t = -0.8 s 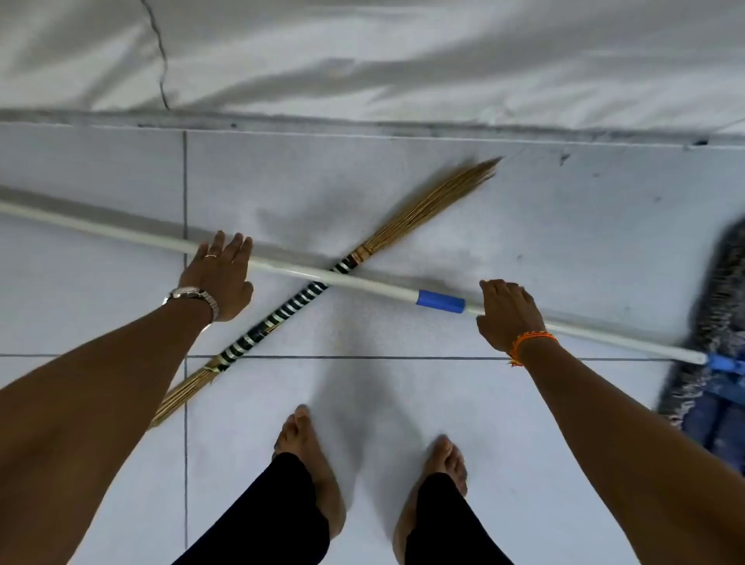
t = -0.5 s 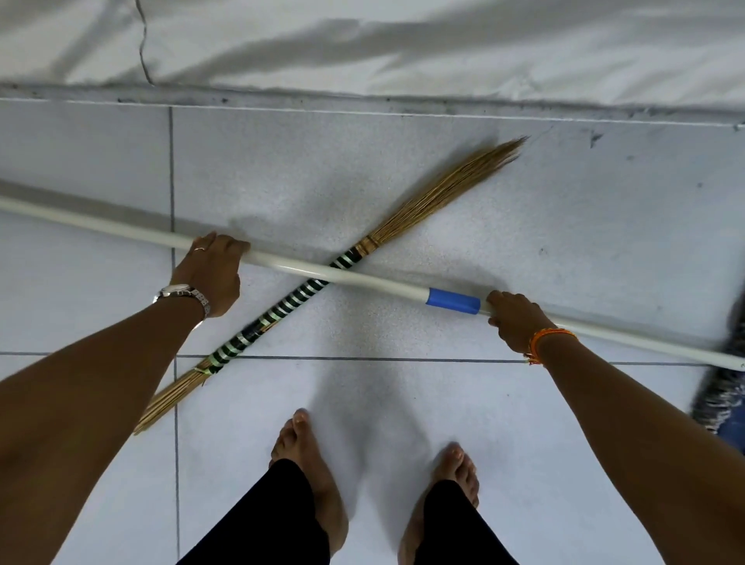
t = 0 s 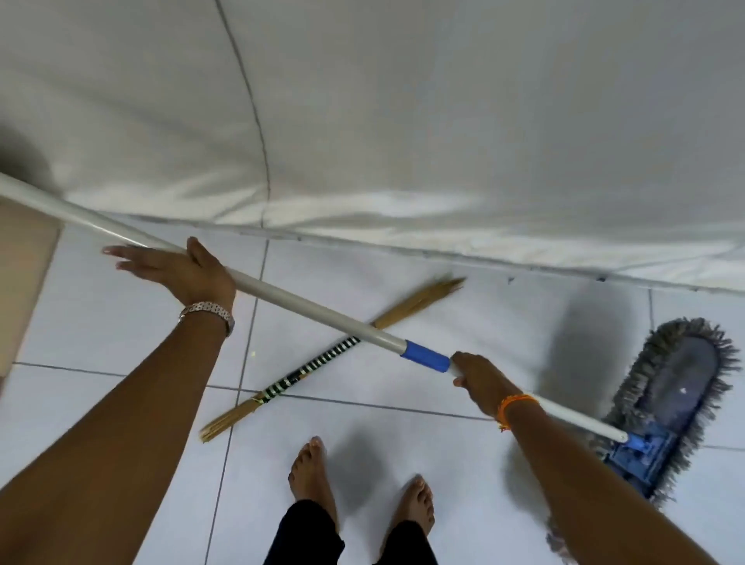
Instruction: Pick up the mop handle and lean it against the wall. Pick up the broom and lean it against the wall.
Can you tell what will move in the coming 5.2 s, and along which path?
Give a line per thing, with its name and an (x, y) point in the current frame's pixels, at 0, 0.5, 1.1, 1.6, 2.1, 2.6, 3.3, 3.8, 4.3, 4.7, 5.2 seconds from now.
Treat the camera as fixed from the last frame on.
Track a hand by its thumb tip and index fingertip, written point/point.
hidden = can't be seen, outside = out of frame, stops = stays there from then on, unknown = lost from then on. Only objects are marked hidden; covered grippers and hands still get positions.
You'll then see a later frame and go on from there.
white-handled mop with blue head: (425, 356) (319, 310) outside outside outside outside outside outside stops
right hand: (464, 377)/(455, 374) (330, 435)/(338, 422) unknown

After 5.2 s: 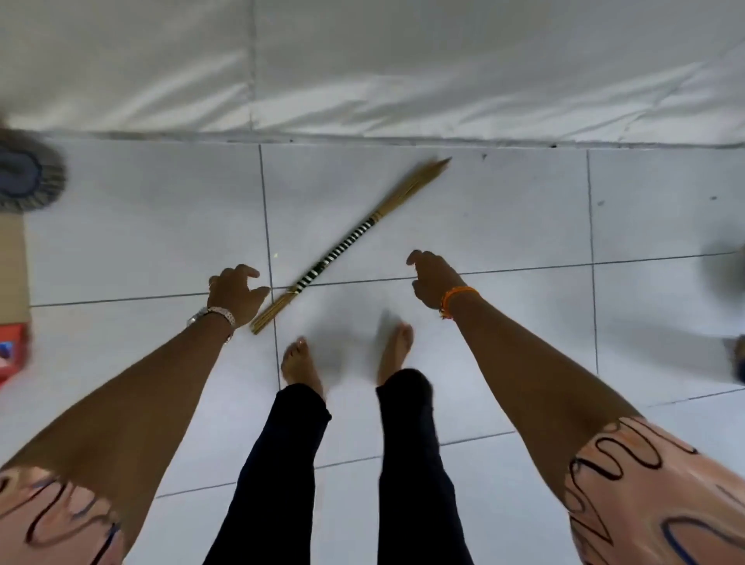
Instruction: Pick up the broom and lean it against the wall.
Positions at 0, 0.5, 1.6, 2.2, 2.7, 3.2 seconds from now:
straw broom with striped handle: (349, 241) (343, 249) (78, 266) outside outside hidden
left hand: (268, 294)/(257, 285) (293, 307)/(283, 290) outside unknown
right hand: (420, 284)/(413, 263) (370, 237)/(358, 226) (168, 293)/(147, 277) outside outside unknown

